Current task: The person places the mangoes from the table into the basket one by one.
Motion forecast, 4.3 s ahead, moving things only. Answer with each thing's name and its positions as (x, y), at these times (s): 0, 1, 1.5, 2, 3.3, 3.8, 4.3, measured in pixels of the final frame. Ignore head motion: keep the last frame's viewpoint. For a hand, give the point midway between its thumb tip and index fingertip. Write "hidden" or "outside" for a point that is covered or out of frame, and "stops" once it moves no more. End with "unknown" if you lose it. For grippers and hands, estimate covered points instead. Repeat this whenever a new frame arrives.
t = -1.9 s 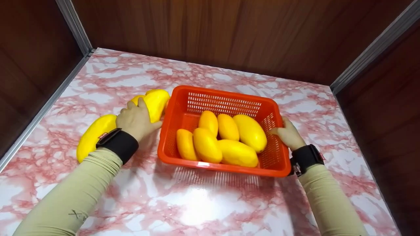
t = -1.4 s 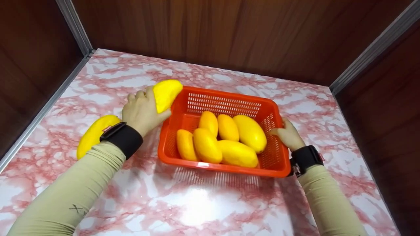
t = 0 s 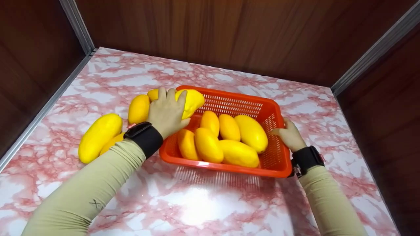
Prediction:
large yellow mango: (188, 103) (193, 108) (194, 110) (194, 113) (192, 117) (189, 117) (189, 117)
left hand: (190, 102) (195, 106) (197, 107) (197, 110) (195, 118) (182, 118) (175, 116)

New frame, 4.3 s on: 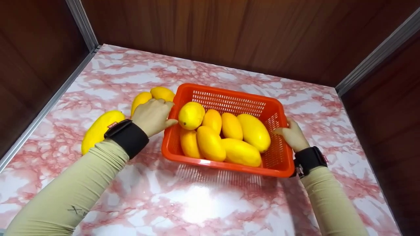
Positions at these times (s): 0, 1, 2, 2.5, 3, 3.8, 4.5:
medium orange-yellow mango: (123, 143) (123, 143) (127, 144) (130, 142) (136, 141) (138, 140) (139, 139)
left hand: (178, 114) (160, 116) (138, 137) (139, 138) (145, 137) (150, 133) (152, 133)

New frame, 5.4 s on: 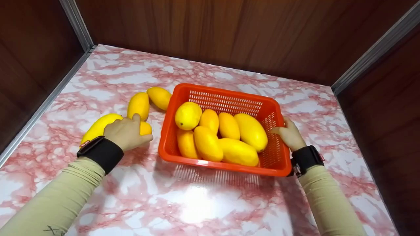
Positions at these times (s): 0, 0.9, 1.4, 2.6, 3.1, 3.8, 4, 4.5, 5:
medium orange-yellow mango: (138, 131) (142, 115) (152, 107) (200, 118) (211, 123) (221, 122) (223, 123) (225, 125) (227, 127)
left hand: (147, 126) (149, 110) (161, 102) (208, 116) (220, 121) (227, 121) (229, 122) (230, 123) (230, 127)

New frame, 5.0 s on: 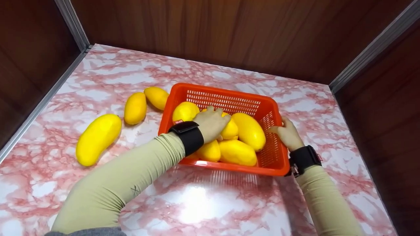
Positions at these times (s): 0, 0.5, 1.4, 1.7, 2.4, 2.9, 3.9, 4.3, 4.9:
long bright yellow mango: (99, 138) (99, 138) (99, 138) (99, 138) (99, 138) (99, 138) (105, 132) stops
left hand: (228, 126) (230, 123) (204, 111) (192, 105) (140, 105) (129, 114) (117, 124) (115, 125) (112, 127)

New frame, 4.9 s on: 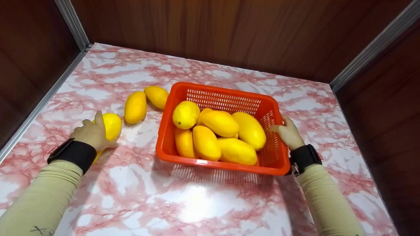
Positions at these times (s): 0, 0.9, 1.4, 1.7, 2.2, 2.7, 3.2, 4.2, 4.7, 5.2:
long bright yellow mango: (104, 132) (104, 119) (111, 101) (124, 93) (152, 89) (177, 90) (202, 95) (210, 99) stops
left hand: (112, 127) (112, 117) (115, 100) (129, 92) (156, 87) (181, 90) (203, 94) (213, 96) stops

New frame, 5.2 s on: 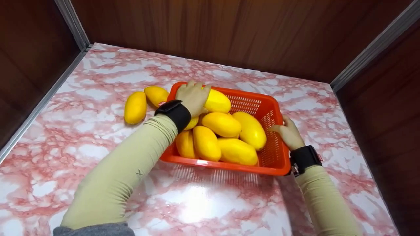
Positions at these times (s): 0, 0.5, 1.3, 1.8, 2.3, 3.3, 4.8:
small orange-yellow mango: (135, 108) (135, 108) (135, 108) (135, 108) (140, 102) (139, 102) (134, 97)
left hand: (213, 96) (198, 89) (160, 90) (150, 98) (148, 99) (142, 100) (137, 97)

